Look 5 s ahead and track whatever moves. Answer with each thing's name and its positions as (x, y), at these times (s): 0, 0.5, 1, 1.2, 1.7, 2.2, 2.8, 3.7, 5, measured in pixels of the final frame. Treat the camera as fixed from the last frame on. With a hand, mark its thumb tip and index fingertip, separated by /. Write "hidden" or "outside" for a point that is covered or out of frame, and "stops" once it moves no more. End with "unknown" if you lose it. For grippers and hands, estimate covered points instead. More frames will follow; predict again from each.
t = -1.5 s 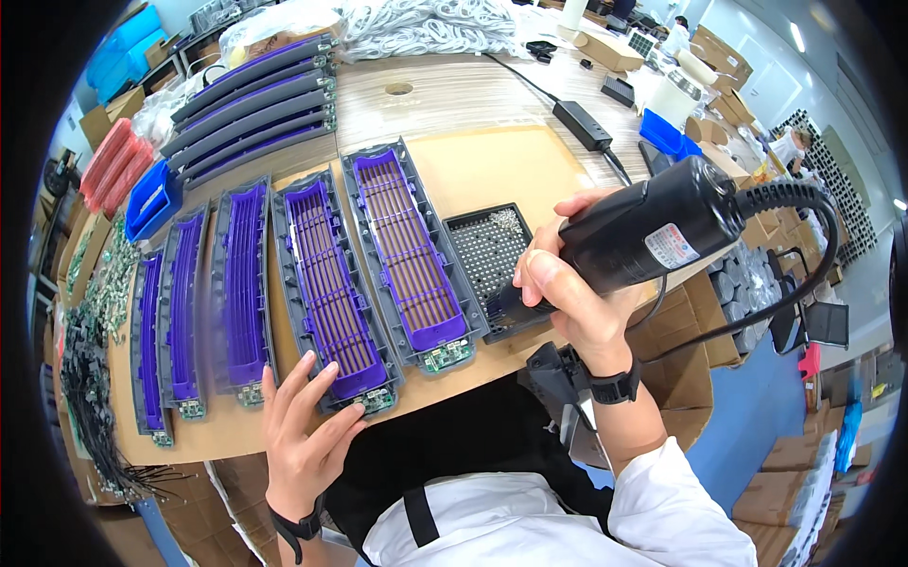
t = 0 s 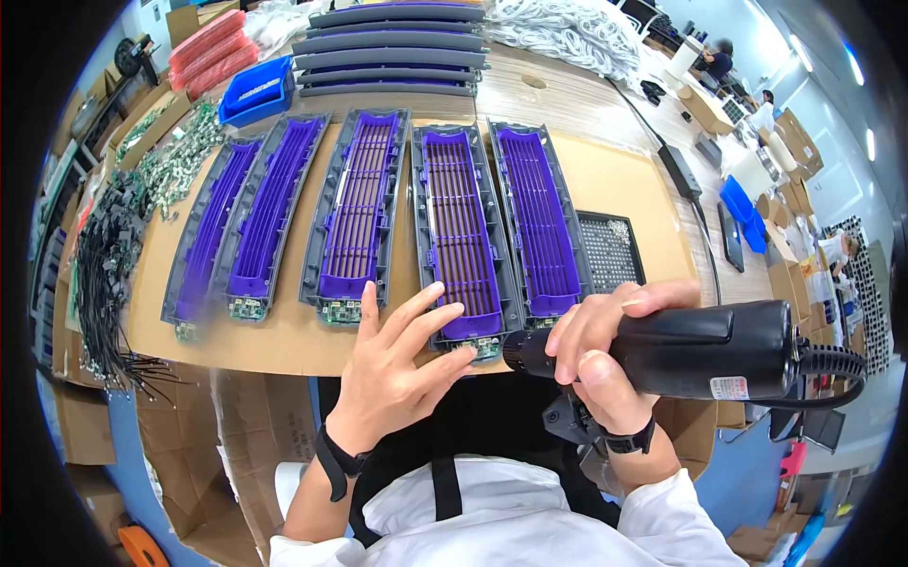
black electric screwdriver: (667, 350) (649, 340) (661, 325) (758, 316) (748, 276) (737, 270) (764, 310) (615, 328) (786, 379)
left hand: (460, 366)/(469, 359) (460, 366)/(465, 358) (457, 365)/(456, 357) (452, 367)/(444, 362) (440, 369)/(437, 365) (438, 370)/(440, 364) (450, 367)/(451, 364) (457, 367)/(448, 369) (448, 384)/(458, 363)
right hand: (568, 355)/(635, 299) (527, 363)/(586, 306) (543, 360)/(589, 283) (720, 323)/(754, 247) (693, 254)/(718, 224) (673, 250)/(697, 225) (730, 293)/(762, 246) (489, 335)/(545, 276) (760, 393)/(805, 338)

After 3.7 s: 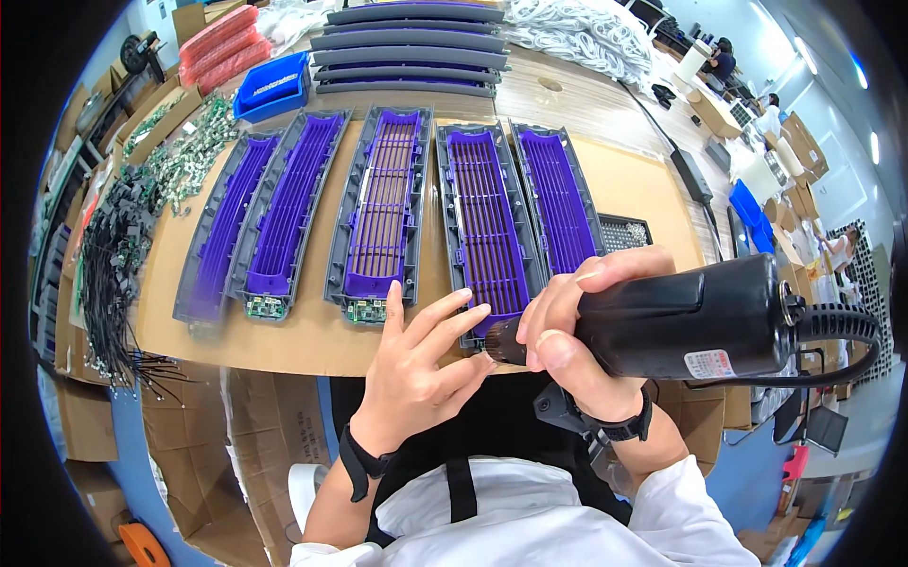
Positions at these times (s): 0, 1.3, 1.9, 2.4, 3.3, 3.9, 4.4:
black electric screwdriver: (653, 326) (799, 375) (793, 366) (796, 356) (781, 338) hidden hidden
gray housing with purple grille: (485, 227) (488, 234) (577, 218) (597, 215) (516, 95) outside outside
gray housing with purple grille: (558, 210) (558, 210) hidden hidden (520, 110) outside (431, 4)
left hand: (483, 367)/(475, 368) (474, 383)/(489, 362) (558, 351)/(573, 319) (581, 268)/(551, 200) (515, 87)/(509, 92) outside outside
right hand: (532, 334)/(590, 277) (776, 387)/(815, 337) (784, 367)/(806, 339) (798, 354)/(810, 338) (789, 328)/(797, 317) (778, 296)/(783, 292) (774, 291)/(780, 286)

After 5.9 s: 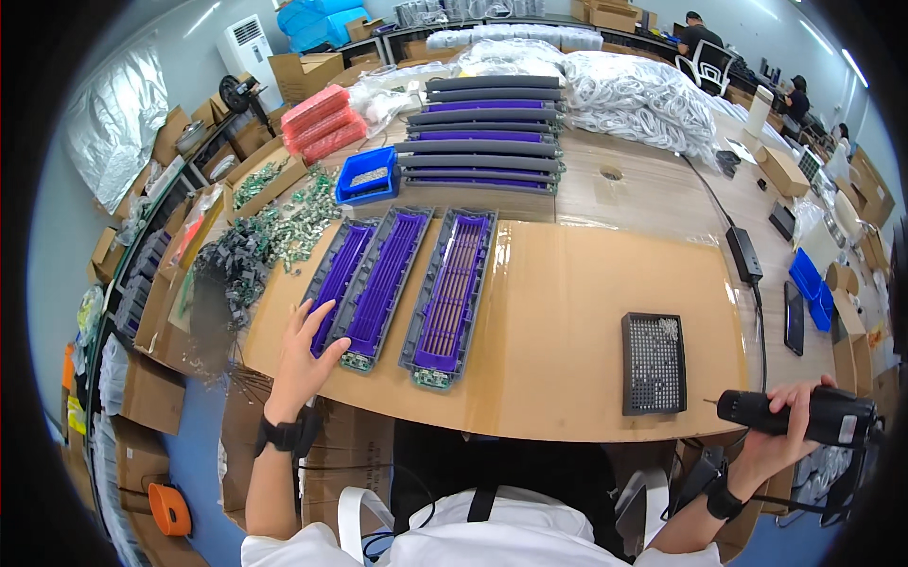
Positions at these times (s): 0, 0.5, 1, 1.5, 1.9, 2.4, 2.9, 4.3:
black electric screwdriver: (797, 417) (777, 420) (773, 410) (768, 394) (766, 382) (760, 373) (754, 366) (693, 421)
gray housing with purple grille: (453, 293) (471, 297) (549, 316) (586, 318) stops
gray housing with purple grille: (382, 283) (416, 284) (492, 299) (515, 304) stops
gray housing with purple grille: (335, 282) (364, 280) (433, 293) (451, 304) stops
left hand: (345, 345)/(331, 306) (394, 356)/(386, 325) (475, 371)/(466, 339) (513, 385)/(510, 350) (544, 418)/(553, 409) (551, 416)/(557, 411) (558, 416)/(565, 411) (566, 421)/(571, 412)
right hand: (802, 394)/(822, 373) (775, 395)/(804, 375) (759, 388)/(792, 363) (748, 374)/(779, 346) (729, 364)/(762, 337) (710, 352)/(742, 329) (706, 353)/(738, 325) (647, 411)/(699, 376)

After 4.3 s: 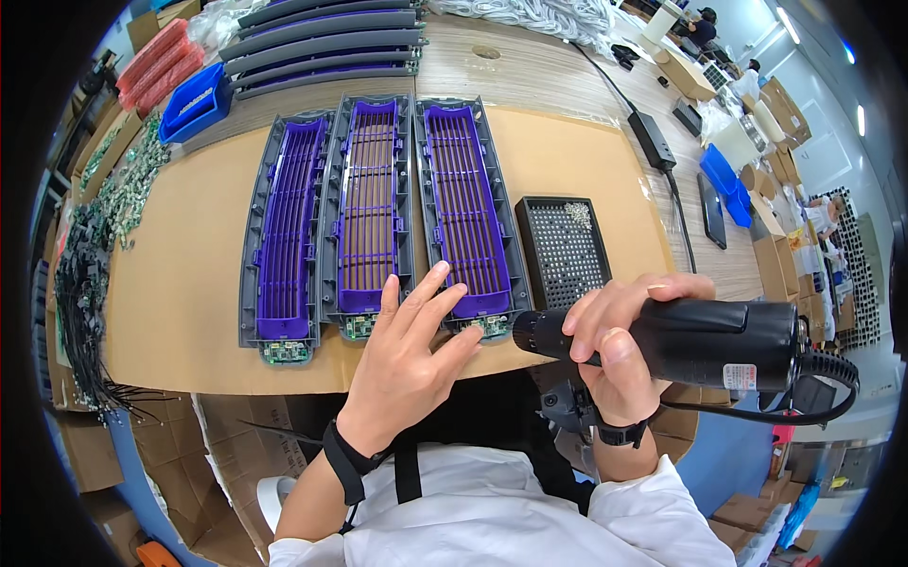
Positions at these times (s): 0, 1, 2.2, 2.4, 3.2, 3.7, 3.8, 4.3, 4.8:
black electric screwdriver: (670, 340) (675, 307) (749, 287) (730, 276) (704, 260) (688, 239) (717, 278) (644, 312) (614, 301)
left hand: (469, 349)/(473, 337) (461, 350)/(468, 336) (453, 345)/(455, 345) stops
right hand: (595, 333)/(665, 274) (537, 327)/(574, 267) (700, 261)/(729, 226) (666, 249)/(697, 217) (603, 251)/(636, 215) (608, 227)/(642, 187) (641, 253)/(682, 207) (523, 302)/(580, 245) (487, 308)/(533, 246)

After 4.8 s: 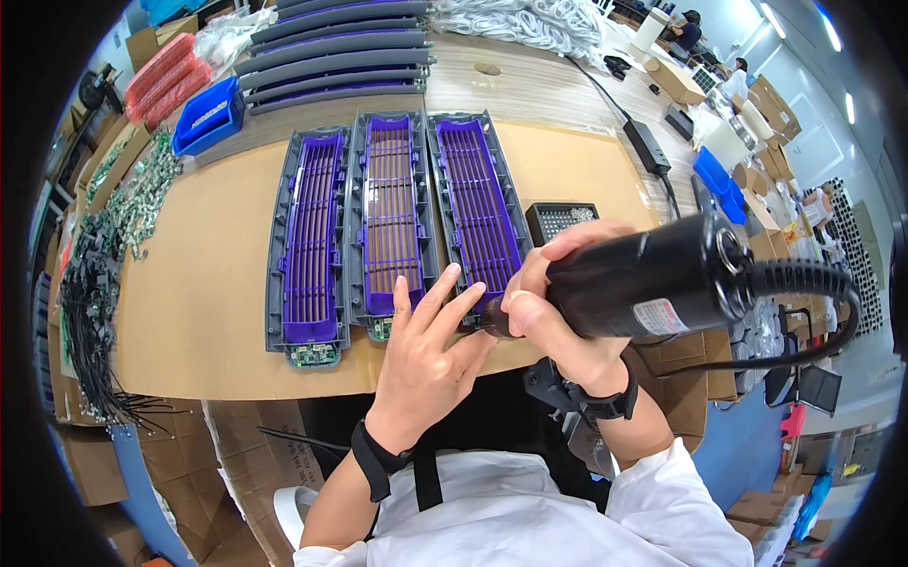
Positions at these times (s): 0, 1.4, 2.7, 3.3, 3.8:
black electric screwdriver: (624, 283) (711, 238) (605, 317) (587, 315) (573, 340)
left hand: (485, 344)/(480, 344) (394, 355)/(401, 333) (398, 349)/(404, 341) (404, 351)/(408, 346) (404, 351)/(413, 345)
right hand: (512, 298)/(552, 239) (650, 222)/(672, 195) (492, 317)/(553, 247) (476, 318)/(529, 252) (465, 343)/(519, 284)

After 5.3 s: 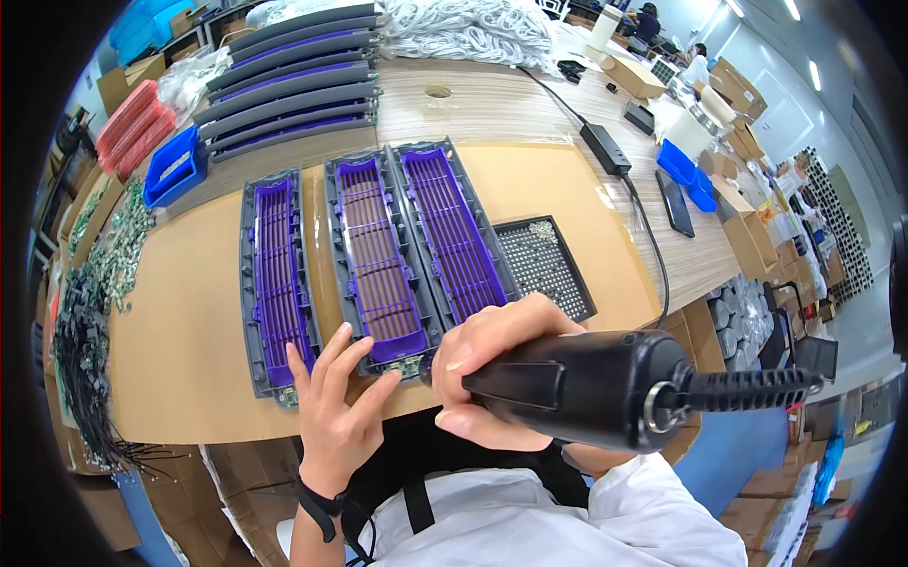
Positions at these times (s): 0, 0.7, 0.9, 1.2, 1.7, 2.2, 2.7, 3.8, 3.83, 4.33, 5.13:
black electric screwdriver: (553, 386) (669, 242) (666, 239) (662, 237) (655, 257) (640, 241) (656, 246) (652, 237) (650, 235) (642, 242) (669, 234)
right hand: (435, 410)/(457, 355) (609, 224)/(634, 198) (606, 222)/(625, 198) (604, 225)/(626, 192) (573, 251)/(600, 215) (567, 274)/(579, 223) (588, 237)/(615, 205) (582, 236)/(603, 200) (579, 232)/(600, 199) (565, 277)/(574, 227) (607, 219)/(631, 190)

